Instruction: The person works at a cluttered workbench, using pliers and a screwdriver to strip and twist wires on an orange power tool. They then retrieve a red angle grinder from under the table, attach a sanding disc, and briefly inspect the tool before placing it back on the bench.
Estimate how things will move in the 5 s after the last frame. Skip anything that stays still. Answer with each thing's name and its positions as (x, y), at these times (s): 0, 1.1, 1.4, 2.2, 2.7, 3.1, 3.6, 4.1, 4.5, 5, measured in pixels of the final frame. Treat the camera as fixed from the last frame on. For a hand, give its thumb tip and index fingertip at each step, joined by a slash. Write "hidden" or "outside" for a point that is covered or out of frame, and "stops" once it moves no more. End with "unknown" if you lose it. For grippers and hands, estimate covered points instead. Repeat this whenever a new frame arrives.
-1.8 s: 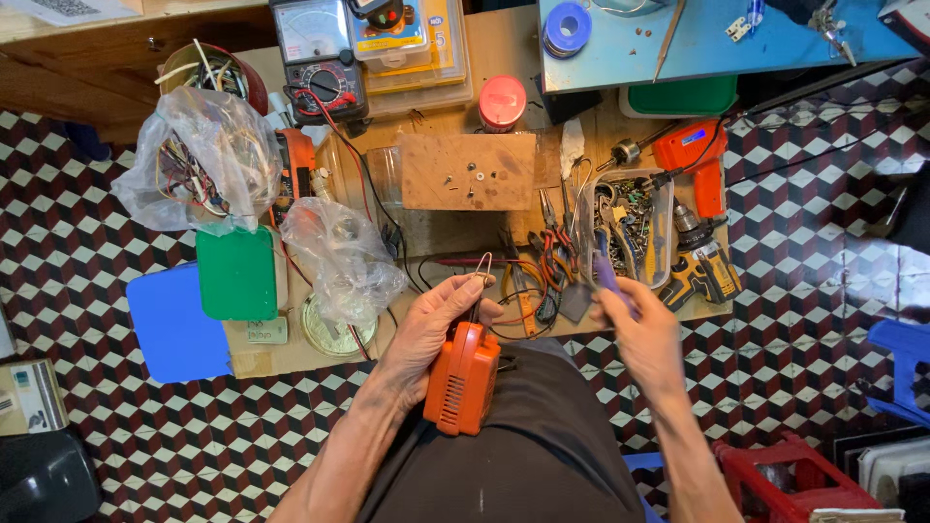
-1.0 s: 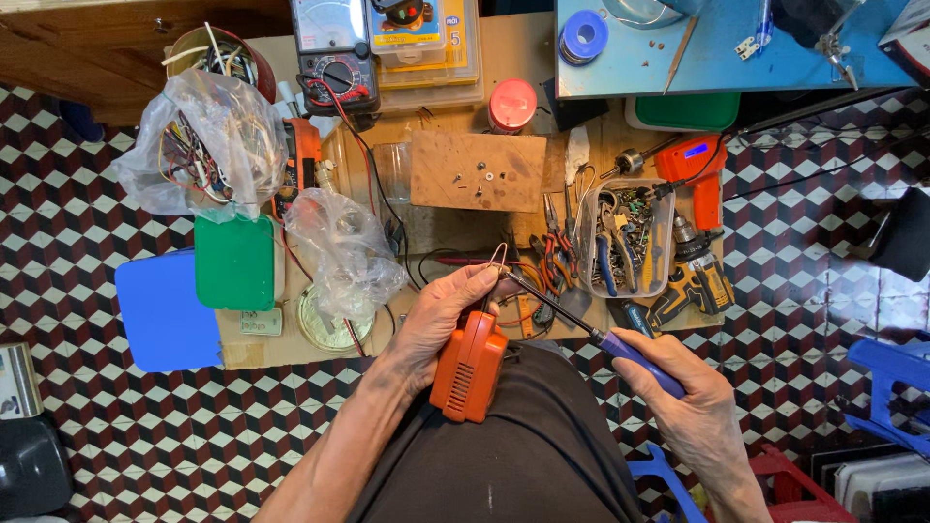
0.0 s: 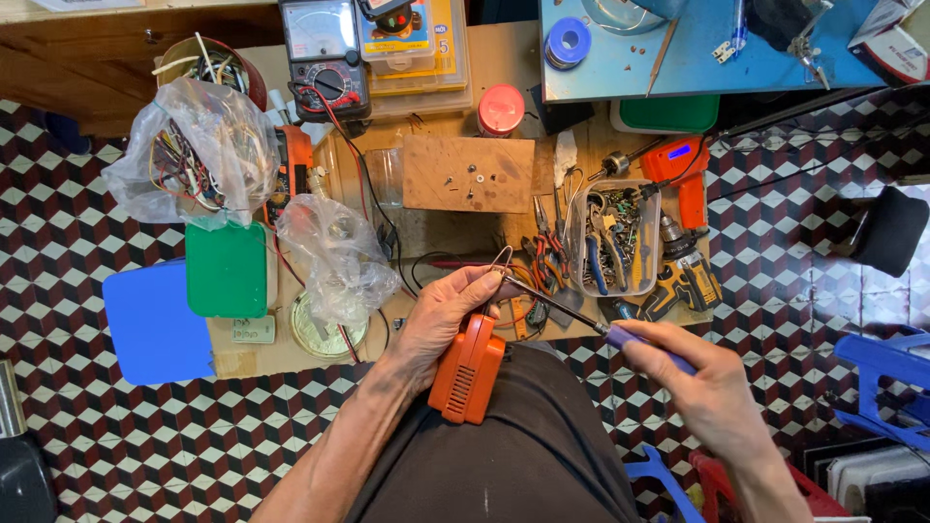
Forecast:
left hand: (492, 277)/(507, 277) (490, 292)/(512, 273) (488, 293)/(509, 274) (485, 292)/(506, 274) (487, 291)/(508, 276) (486, 295)/(507, 275) (490, 298)/(511, 276) stops
right hand: (630, 348)/(620, 326) (633, 336)/(627, 343) (655, 351)/(659, 327) (629, 337)/(616, 340) (615, 347)/(608, 338) (601, 351)/(598, 322) (615, 339)/(613, 333) (616, 347)/(604, 320) (618, 343)/(612, 326) (622, 339)/(614, 324)

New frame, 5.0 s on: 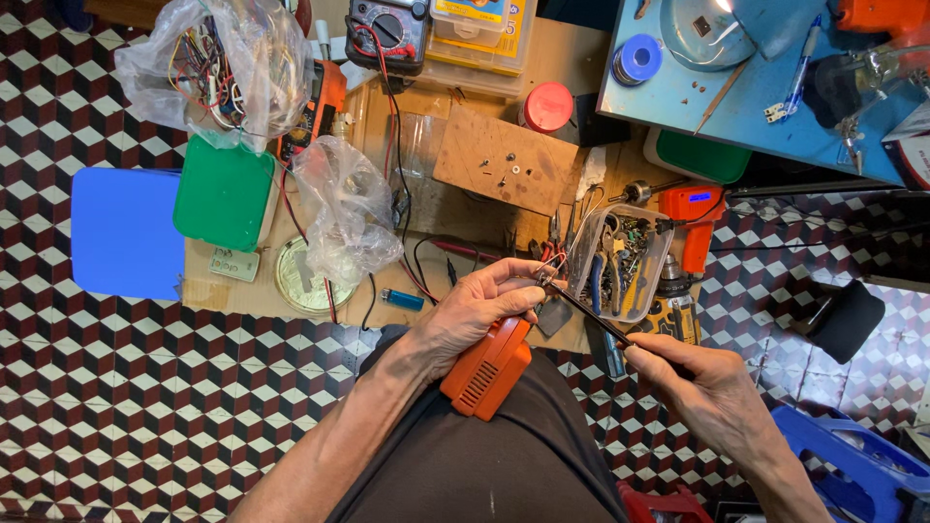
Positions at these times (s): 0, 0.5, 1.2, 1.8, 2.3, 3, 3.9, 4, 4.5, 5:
orange soldering gun: (488, 368) (488, 368) (497, 366) (504, 372) (508, 372) (510, 371) (510, 377) stops
purple-handled screwdriver: (625, 340) (625, 339) (654, 324) (604, 291) (606, 289) (605, 288) (602, 276) stops
left hand: (534, 294)/(550, 278) (532, 294)/(548, 277) (525, 281)/(536, 283) (536, 289)/(545, 291) (547, 296)/(548, 291) (542, 291)/(551, 290) (552, 300)/(557, 299) stops
right hand: (639, 362)/(629, 346) (640, 358)/(628, 350) (640, 332)/(638, 340) (567, 273)/(557, 283) (570, 273)/(559, 281) (569, 273)/(559, 277) (596, 260)/(566, 269) (597, 260)/(565, 272) stops

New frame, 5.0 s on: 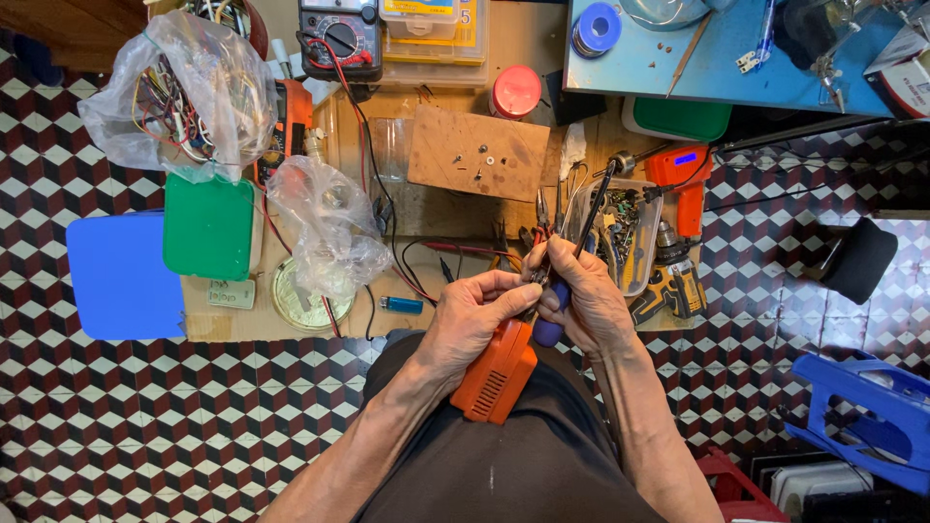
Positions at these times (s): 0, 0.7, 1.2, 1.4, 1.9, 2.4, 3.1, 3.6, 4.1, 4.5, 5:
orange soldering gun: (496, 372) (465, 336) (469, 290) (471, 279) (479, 269) (491, 263) (491, 263) (491, 263) (491, 263) (491, 263) hidden
purple-handled screwdriver: (575, 259) (552, 307) (507, 265) (495, 266) (506, 278) hidden hidden hidden hidden hidden hidden
small metal screw: (477, 176) (477, 176) (477, 176) (477, 176) (477, 176) (500, 178) (570, 182) (468, 210) hidden hidden hidden
left hand: (527, 291)/(537, 289) (448, 252)/(454, 251) (430, 241)/(429, 244) (439, 235)/(436, 239) (481, 190)/(466, 172) (489, 188)/(491, 180) (552, 200)/(553, 176) (453, 215)/(465, 212) (31, 451)/(52, 429) outside outside
right hand: (566, 242)/(538, 262) (520, 284)/(500, 294) (461, 324)/(479, 276) (462, 298)/(468, 267) (479, 276)/(481, 271) (562, 243)/(574, 238) (613, 246)/(630, 228) (524, 259)/(530, 235) (153, 402)/(155, 379) (69, 404)/(92, 375) (2, 281)/(22, 251)

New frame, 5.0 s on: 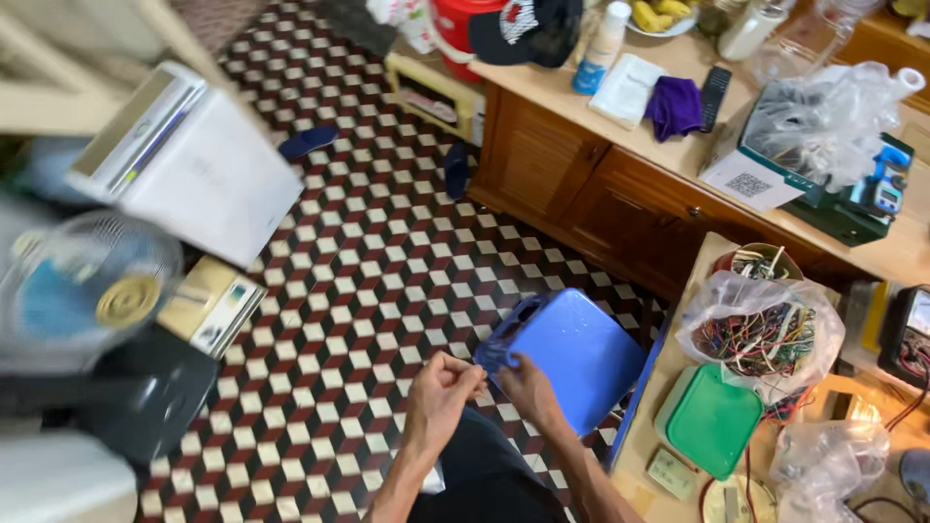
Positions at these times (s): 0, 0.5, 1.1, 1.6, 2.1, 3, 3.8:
red angle grinder with black cord: hidden hidden hidden (520, 132) (520, 132) (519, 130) (542, 131)
wooden cabinet door: (535, 160) (504, 160) (523, 153) (462, 132) (462, 132) (462, 132) (490, 143)
left hand: (478, 366)/(473, 371) (473, 214)/(470, 220) (519, 157)/(513, 163) (507, 192)/(502, 187) (499, 175)/(494, 171) (478, 210)/(477, 207) (470, 187)/(463, 189)
right hand: (502, 371)/(514, 353) (554, 192)/(560, 193) (530, 207)/(537, 213) (470, 250)/(473, 255) (506, 209)/(517, 204) (528, 189)/(544, 179) (509, 243)/(527, 251)

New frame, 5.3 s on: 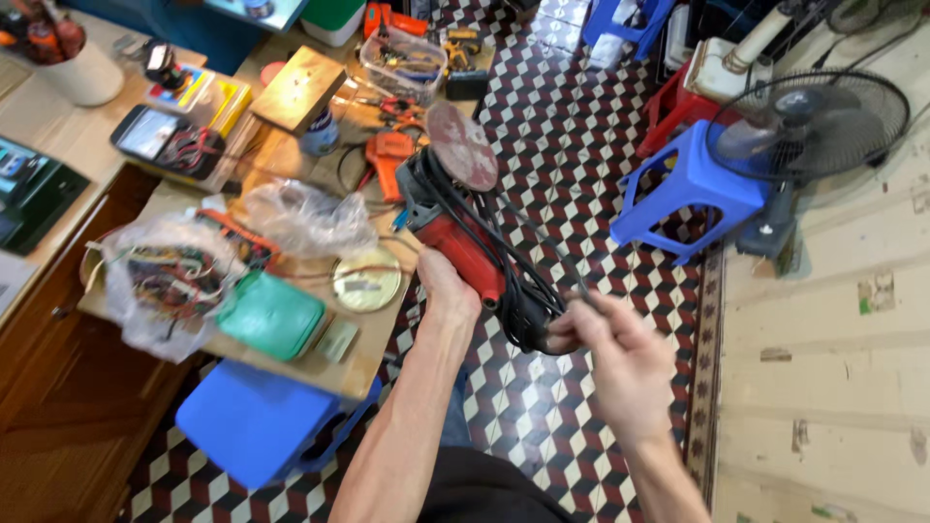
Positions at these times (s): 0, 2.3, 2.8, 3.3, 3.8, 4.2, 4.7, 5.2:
red angle grinder with black cord: (459, 250) (430, 33) outside outside outside outside (419, 10) outside
left hand: (434, 230)/(447, 211) (399, 34)/(405, 50) outside outside (356, 8)/(347, 12) (351, 8)/(341, 8) (430, 26)/(406, 49) outside/(428, 20)
right hand: (578, 310)/(576, 295) outside outside outside (578, 4)/(568, 15) (581, 23)/(573, 31) (526, 29)/(523, 37) outside

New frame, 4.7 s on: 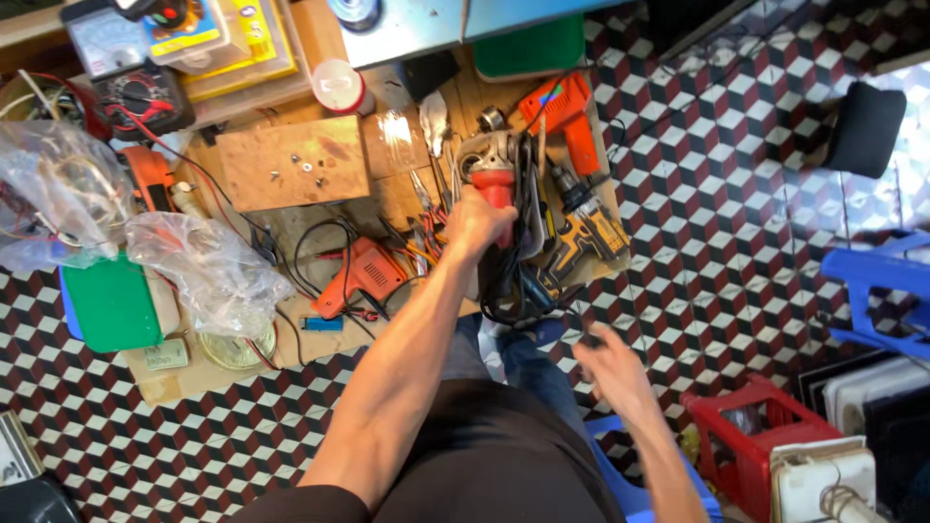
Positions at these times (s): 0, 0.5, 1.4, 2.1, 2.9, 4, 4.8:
red angle grinder with black cord: (496, 208) (510, 226) (655, 342) (758, 431) (504, 225) (481, 222) (481, 222)
left hand: (511, 215)/(472, 199) (526, 238)/(496, 225) (654, 338)/(618, 272) (747, 421)/(721, 340) (521, 216)/(505, 205) outside (663, 503)/(670, 478)
right hand: (578, 352)/(586, 335) (550, 273)/(553, 274) outside (846, 448)/(822, 433) outside/(754, 516) outside outside

